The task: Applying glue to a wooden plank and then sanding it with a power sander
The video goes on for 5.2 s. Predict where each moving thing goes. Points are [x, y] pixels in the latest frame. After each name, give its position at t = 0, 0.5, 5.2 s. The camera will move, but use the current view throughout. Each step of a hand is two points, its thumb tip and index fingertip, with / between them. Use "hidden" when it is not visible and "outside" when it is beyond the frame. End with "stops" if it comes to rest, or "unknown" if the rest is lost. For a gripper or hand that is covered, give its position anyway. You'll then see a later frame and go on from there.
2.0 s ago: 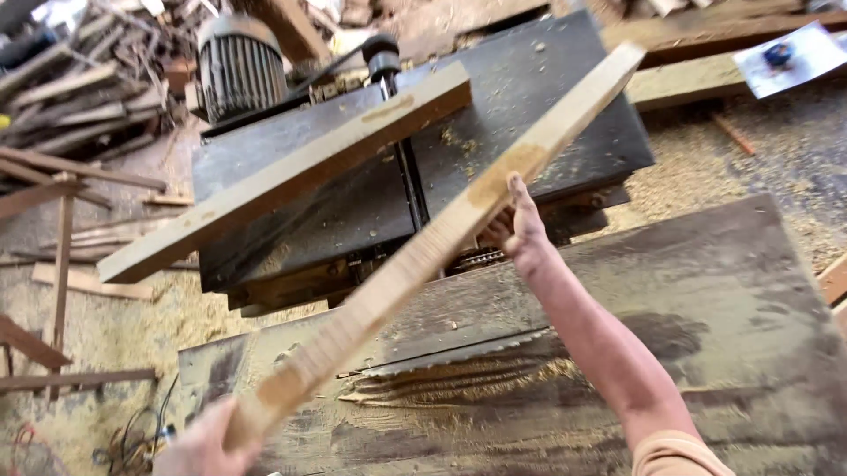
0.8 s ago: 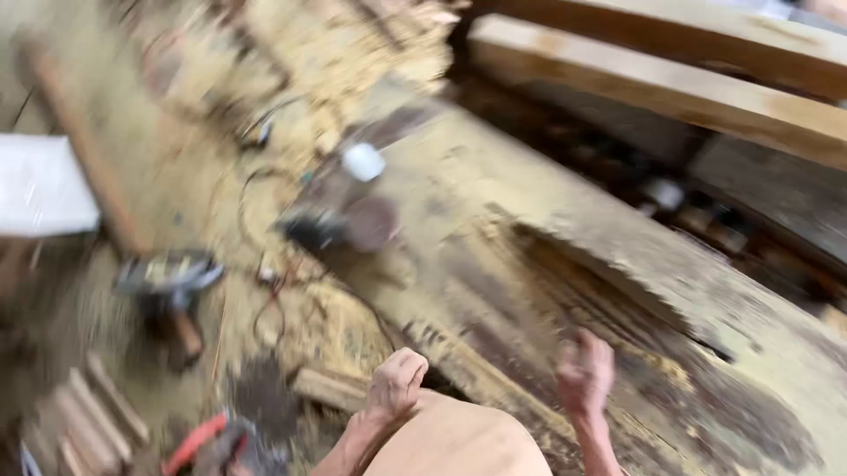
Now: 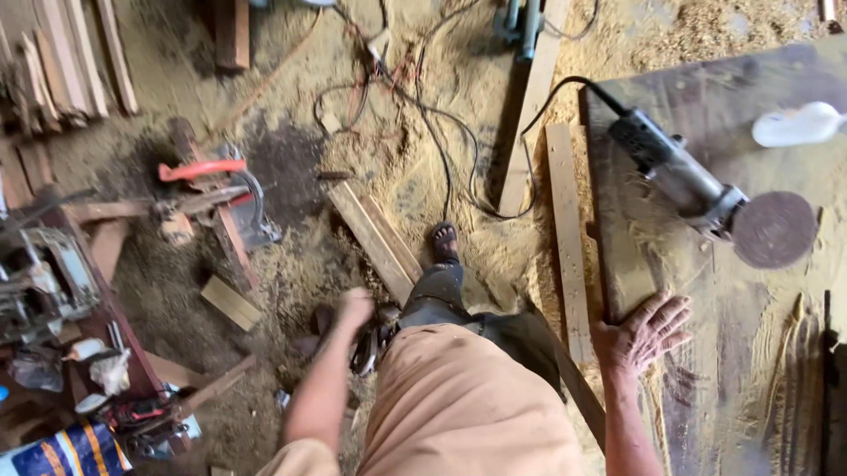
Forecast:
long pale wooden plank: [536, 93] [536, 93] [483, 157]
left hand: [371, 292]/[376, 288] [418, 328]/[418, 330] unknown
right hand: [603, 325]/[669, 288] [609, 300]/[672, 274] [487, 189]/[417, 184]

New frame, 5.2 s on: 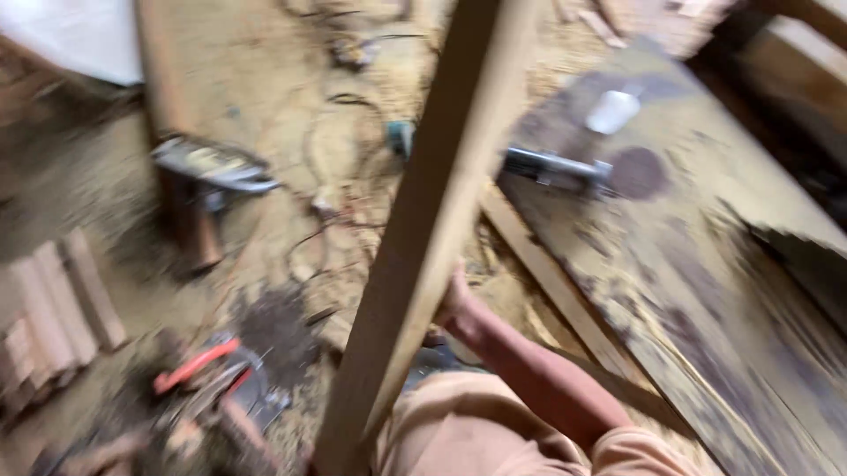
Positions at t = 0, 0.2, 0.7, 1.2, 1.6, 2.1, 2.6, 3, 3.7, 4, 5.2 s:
long pale wooden plank: [430, 225] [660, 293] outside outside outside [786, 387] [805, 387] stops
power sander with orange disc: [569, 169] [569, 169] [569, 169] [569, 169] [569, 169] [575, 180] [722, 292] outside [771, 380] [741, 348] [770, 391]
right hand: [444, 246]/[393, 268] [566, 288]/[512, 286] [746, 438]/[705, 407] outside/[755, 475] [780, 436]/outside [748, 406]/[813, 372] [762, 332]/[735, 298] outside [746, 363]/[749, 372] [720, 333]/[727, 345] [744, 365]/[763, 386]

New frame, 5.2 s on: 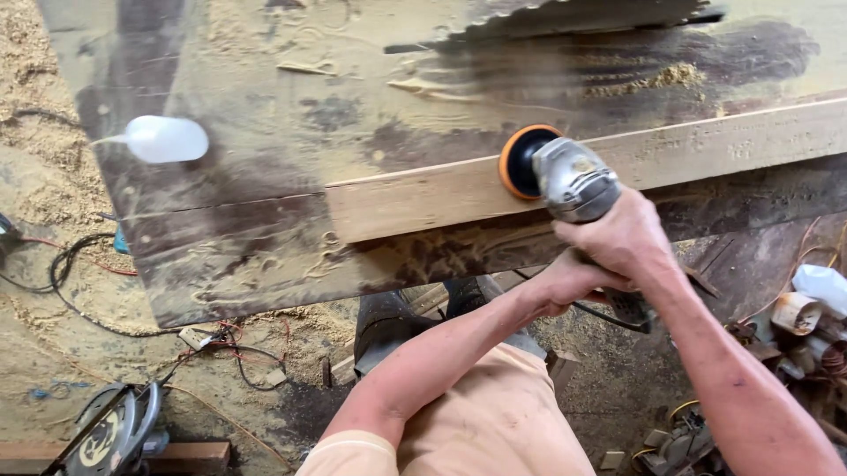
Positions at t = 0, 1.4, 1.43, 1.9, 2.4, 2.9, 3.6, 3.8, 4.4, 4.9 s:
long pale wooden plank: [629, 161] [578, 182] [573, 183] [571, 180] [547, 193] [539, 195] [541, 185] [544, 196] [582, 179] [560, 186]
power sander with orange disc: [585, 205] [428, 280] [427, 277] [533, 238] [398, 275] [390, 291] [473, 272] [394, 300] [538, 235] [675, 193]
left hand: [637, 289]/[624, 258] [342, 300]/[332, 229] [342, 300]/[333, 227] [348, 292]/[339, 224] stops
right hand: [548, 230]/[577, 212] [421, 316]/[449, 280] [418, 318]/[447, 282] [495, 261]/[515, 253] [378, 313]/[409, 281] [372, 332]/[407, 294] [442, 312]/[469, 298] [367, 343]/[405, 310] [498, 265]/[521, 253] [637, 201]/[652, 196]

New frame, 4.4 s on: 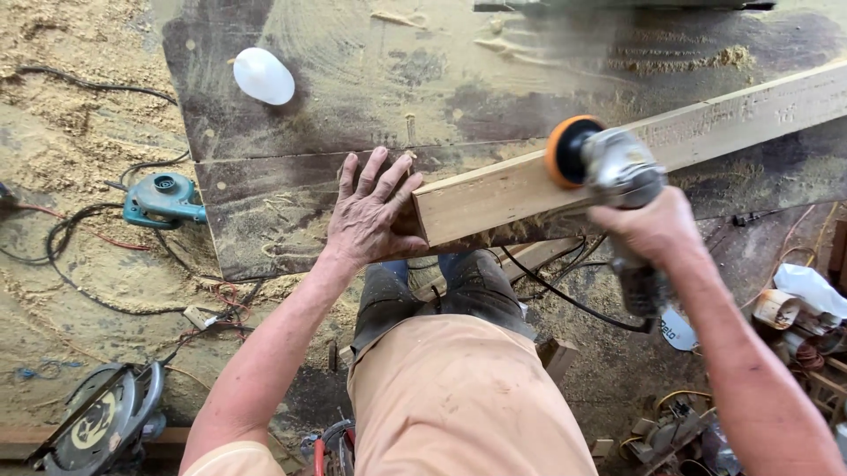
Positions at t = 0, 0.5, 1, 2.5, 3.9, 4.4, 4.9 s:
long pale wooden plank: [668, 140] [643, 147] [683, 130] [615, 153] [664, 139] [628, 149] [643, 153]
power sander with orange disc: [626, 192] [741, 162] [645, 179] [535, 205] [642, 180] [484, 236] [482, 247]
left hand: [424, 249]/[418, 177] [426, 245]/[419, 175] [425, 243]/[418, 174] [402, 239]/[423, 177] stops
right hand: [585, 221]/[605, 210] [705, 168]/[717, 165] [614, 206]/[624, 196] [506, 251]/[524, 236] [608, 206]/[621, 193] [473, 278]/[495, 252] [471, 289]/[498, 261]

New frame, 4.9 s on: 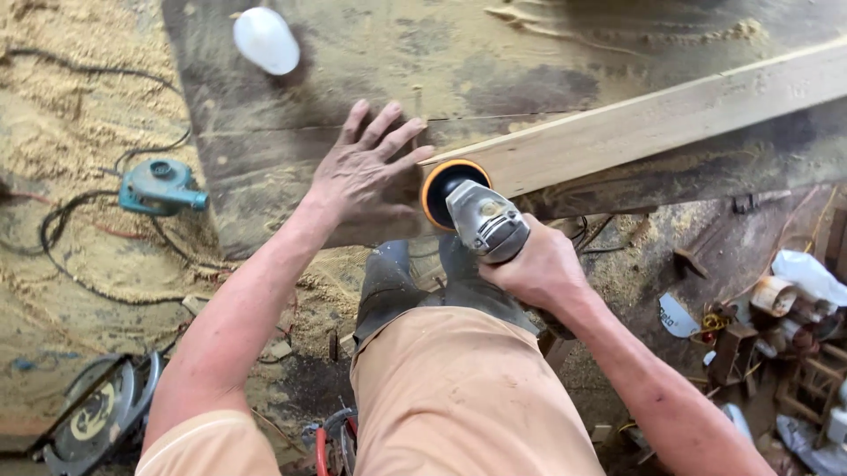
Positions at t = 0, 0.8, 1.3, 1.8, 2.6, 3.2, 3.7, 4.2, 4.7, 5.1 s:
long pale wooden plank: [655, 126] [676, 113] [663, 116] [688, 107] [720, 100] [697, 114] [671, 122] [702, 107] [677, 123] [651, 129]
power sander with orange disc: [490, 225] [764, 150] [752, 141] [659, 165] [695, 144] outside [769, 120] [676, 136] outside [846, 102]
left hand: [410, 219]/[428, 151] [432, 212]/[425, 149] [434, 209]/[427, 149] [429, 210]/[424, 148] [424, 222]/[419, 150] [424, 212]/[423, 152] [426, 210]/[421, 147] [423, 222]/[423, 152] [420, 214]/[418, 161] [428, 216]/[416, 159]
right hand: [478, 267]/[506, 239] [726, 166]/[740, 163] [712, 165]/[725, 156] [630, 196]/[637, 185] [651, 179]/[671, 169] [807, 122]/[823, 116] [731, 153]/[736, 142] [660, 174]/[681, 153] [830, 120]/[841, 106] [807, 127]/[812, 108]

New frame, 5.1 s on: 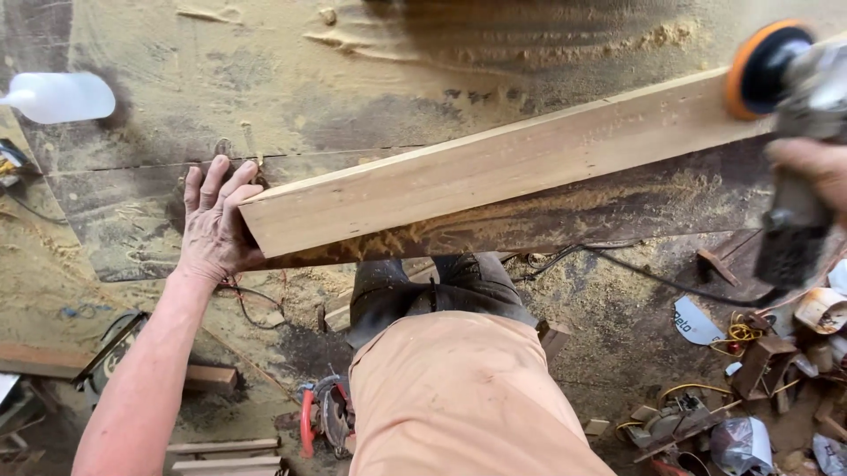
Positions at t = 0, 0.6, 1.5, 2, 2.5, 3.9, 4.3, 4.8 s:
long pale wooden plank: [549, 149] [548, 146] [461, 171] [506, 156] [504, 156] [437, 167] [459, 167] [467, 159]
power sander with orange disc: [810, 126] [486, 190] [279, 245] [457, 200] [669, 168] [295, 259] [471, 210] [475, 194]
left hand: [283, 243]/[255, 188] [266, 248]/[254, 182] [257, 234]/[268, 176] [265, 252]/[254, 176] [269, 240]/[254, 174] [269, 244]/[256, 168] [266, 241]/[245, 171] [265, 242]/[245, 172]
right hand: [753, 154]/[768, 129] [457, 236]/[487, 212] [265, 294]/[300, 264] [421, 240]/[449, 228] [616, 181]/[640, 173] [277, 306]/[319, 274] [436, 241]/[466, 226] [445, 224]/[464, 209]

